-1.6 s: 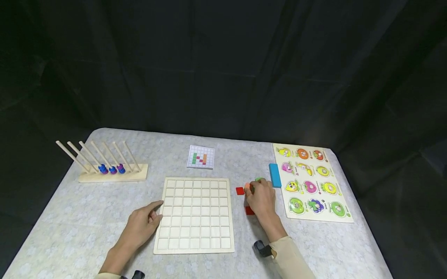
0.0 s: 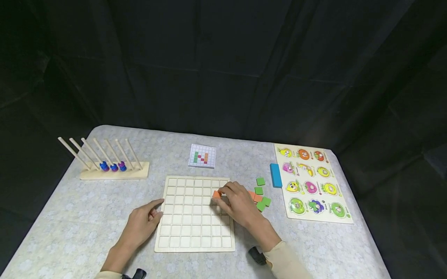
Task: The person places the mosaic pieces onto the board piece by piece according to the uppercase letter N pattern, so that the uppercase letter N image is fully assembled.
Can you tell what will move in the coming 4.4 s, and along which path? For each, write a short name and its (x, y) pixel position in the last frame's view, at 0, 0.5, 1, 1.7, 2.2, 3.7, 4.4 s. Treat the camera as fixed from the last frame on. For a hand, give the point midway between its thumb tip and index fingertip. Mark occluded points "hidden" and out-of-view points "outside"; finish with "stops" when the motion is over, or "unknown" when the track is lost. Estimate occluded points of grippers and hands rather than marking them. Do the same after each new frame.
orange square mosaic tile: (217, 195) (207, 199) stops
right hand: (225, 194) (217, 199) (216, 198) (215, 200) (216, 200) (257, 193) (258, 194)

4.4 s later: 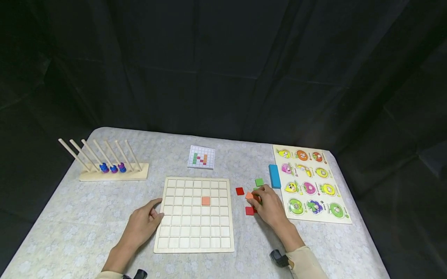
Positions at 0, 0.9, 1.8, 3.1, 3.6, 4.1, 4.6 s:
orange square mosaic tile: (249, 196) (247, 194) (214, 208) (205, 210) stops
right hand: (257, 195) (255, 192) (223, 206) (216, 209) stops

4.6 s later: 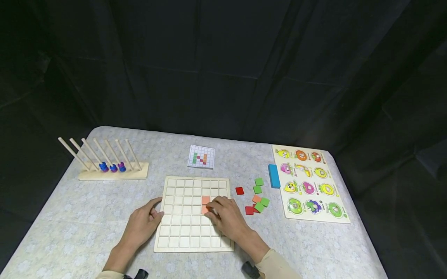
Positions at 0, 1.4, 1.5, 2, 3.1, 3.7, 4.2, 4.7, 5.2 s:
orange square mosaic tile: (256, 199) hidden hidden hidden (257, 198) (257, 198) (249, 199) (220, 209) (206, 218)
right hand: (215, 208) (250, 193) (254, 192) (260, 194) (260, 195) (260, 195) (252, 196) (226, 206) (214, 215)

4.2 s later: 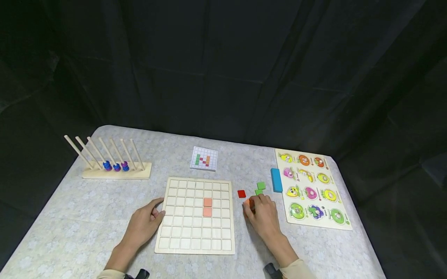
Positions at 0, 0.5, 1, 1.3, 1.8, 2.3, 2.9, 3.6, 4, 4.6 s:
orange square mosaic tile: (251, 202) (221, 212) (208, 220) stops
right hand: (254, 200) (228, 208) (215, 217) (214, 219) (214, 219) (213, 219) (213, 219) (226, 212) (245, 209) (255, 208)

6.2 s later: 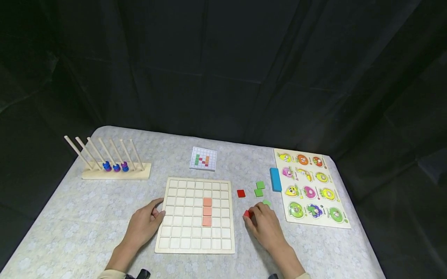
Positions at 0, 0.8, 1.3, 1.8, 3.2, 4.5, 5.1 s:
red square mosaic tile: (247, 214) (227, 219) (209, 230) stops
right hand: (253, 212) (233, 216) (216, 227) (214, 228) (214, 228) (258, 208) (262, 207)

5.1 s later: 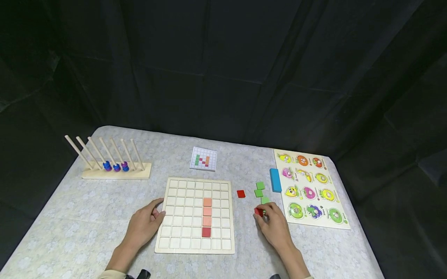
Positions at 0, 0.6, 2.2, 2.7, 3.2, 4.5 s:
red square mosaic tile: (258, 212) (258, 211) (256, 211) (251, 210) (240, 208) (197, 218)
right hand: (262, 208) (263, 207) (261, 207) (257, 207) (245, 205) (206, 216)

